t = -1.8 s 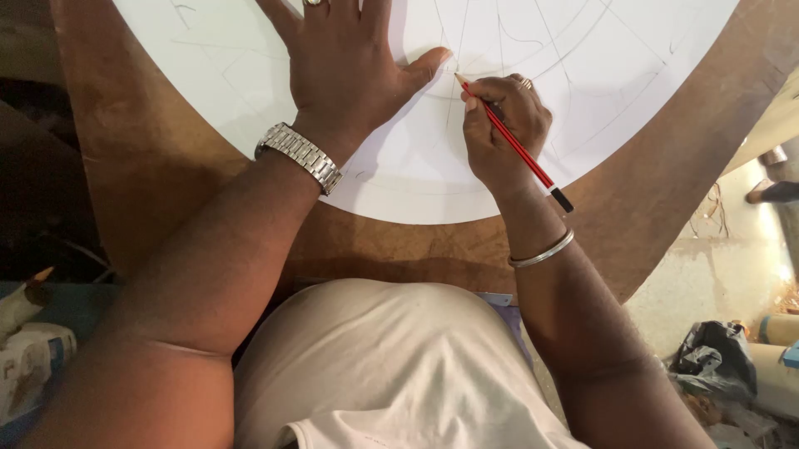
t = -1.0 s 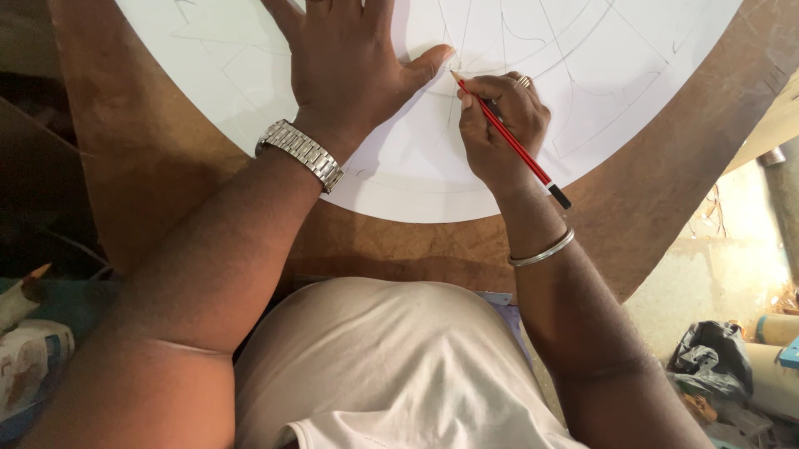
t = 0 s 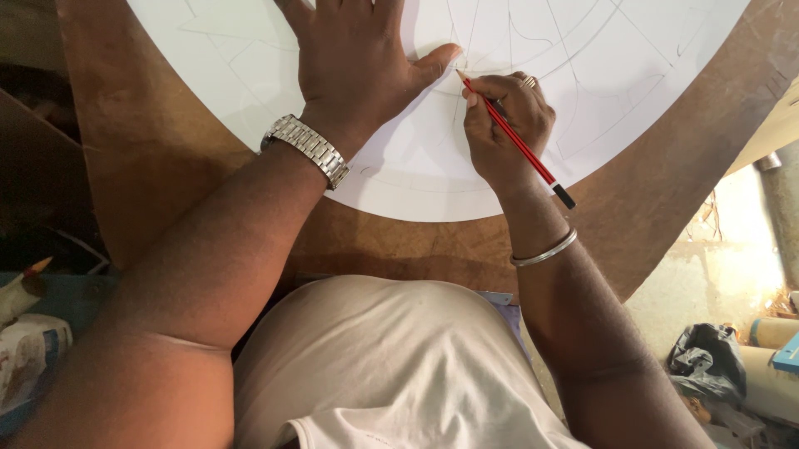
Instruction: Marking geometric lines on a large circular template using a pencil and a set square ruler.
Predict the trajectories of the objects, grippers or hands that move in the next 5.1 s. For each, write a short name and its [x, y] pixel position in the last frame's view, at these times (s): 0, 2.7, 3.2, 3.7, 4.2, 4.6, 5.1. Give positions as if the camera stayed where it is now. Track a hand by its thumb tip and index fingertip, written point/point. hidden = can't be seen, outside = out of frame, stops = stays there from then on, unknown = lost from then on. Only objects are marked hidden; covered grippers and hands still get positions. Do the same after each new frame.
left hand: [441, 48]/outside [445, 53]/outside [452, 52]/outside [451, 54]/outside [445, 44]/[385, 3] [439, 41]/[382, 2] [443, 39]/[383, 9]

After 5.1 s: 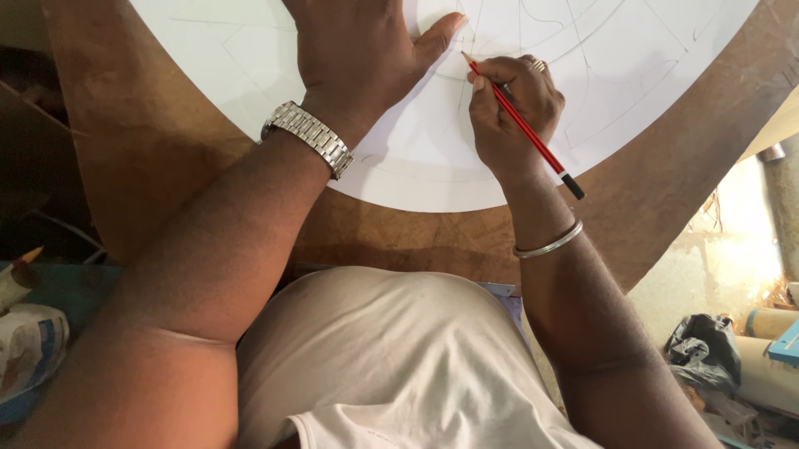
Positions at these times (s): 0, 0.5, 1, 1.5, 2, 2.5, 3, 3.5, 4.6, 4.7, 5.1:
red pencil with black end: [522, 126] [520, 123] [518, 122] [517, 122] [527, 126] [535, 127] [536, 127] [532, 128] [544, 133] stops
right hand: [482, 74]/[481, 73] [481, 72]/[481, 70] [479, 72]/[478, 71] [478, 71]/[478, 68] [482, 72]/[483, 75] [497, 72]/[497, 72] [496, 72]/[497, 70] [491, 73]/[494, 74] [496, 78]/[499, 82] [498, 80]/[499, 81] [499, 83]/[499, 79]

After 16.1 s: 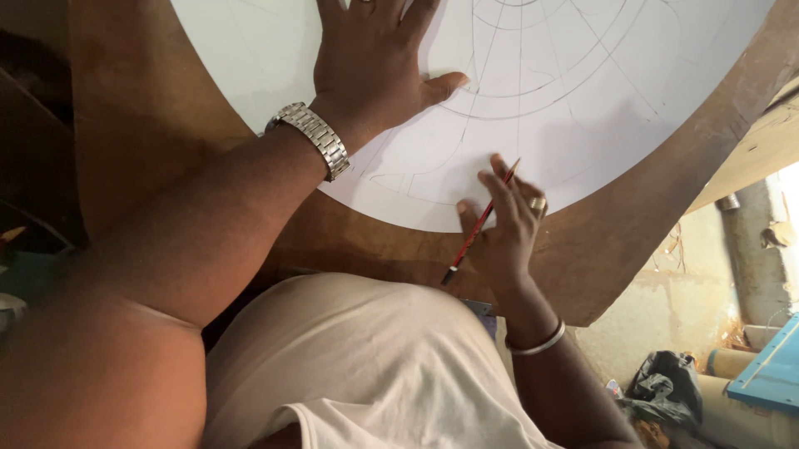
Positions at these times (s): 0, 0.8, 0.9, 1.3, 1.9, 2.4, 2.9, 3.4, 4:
red pencil with black end: [481, 221] [540, 156] [540, 157] [539, 154] [531, 149] stops
right hand: [462, 204]/[484, 175] [499, 108]/[504, 109] [500, 109]/[504, 111] [502, 106]/[504, 108] [491, 102]/[495, 106] stops

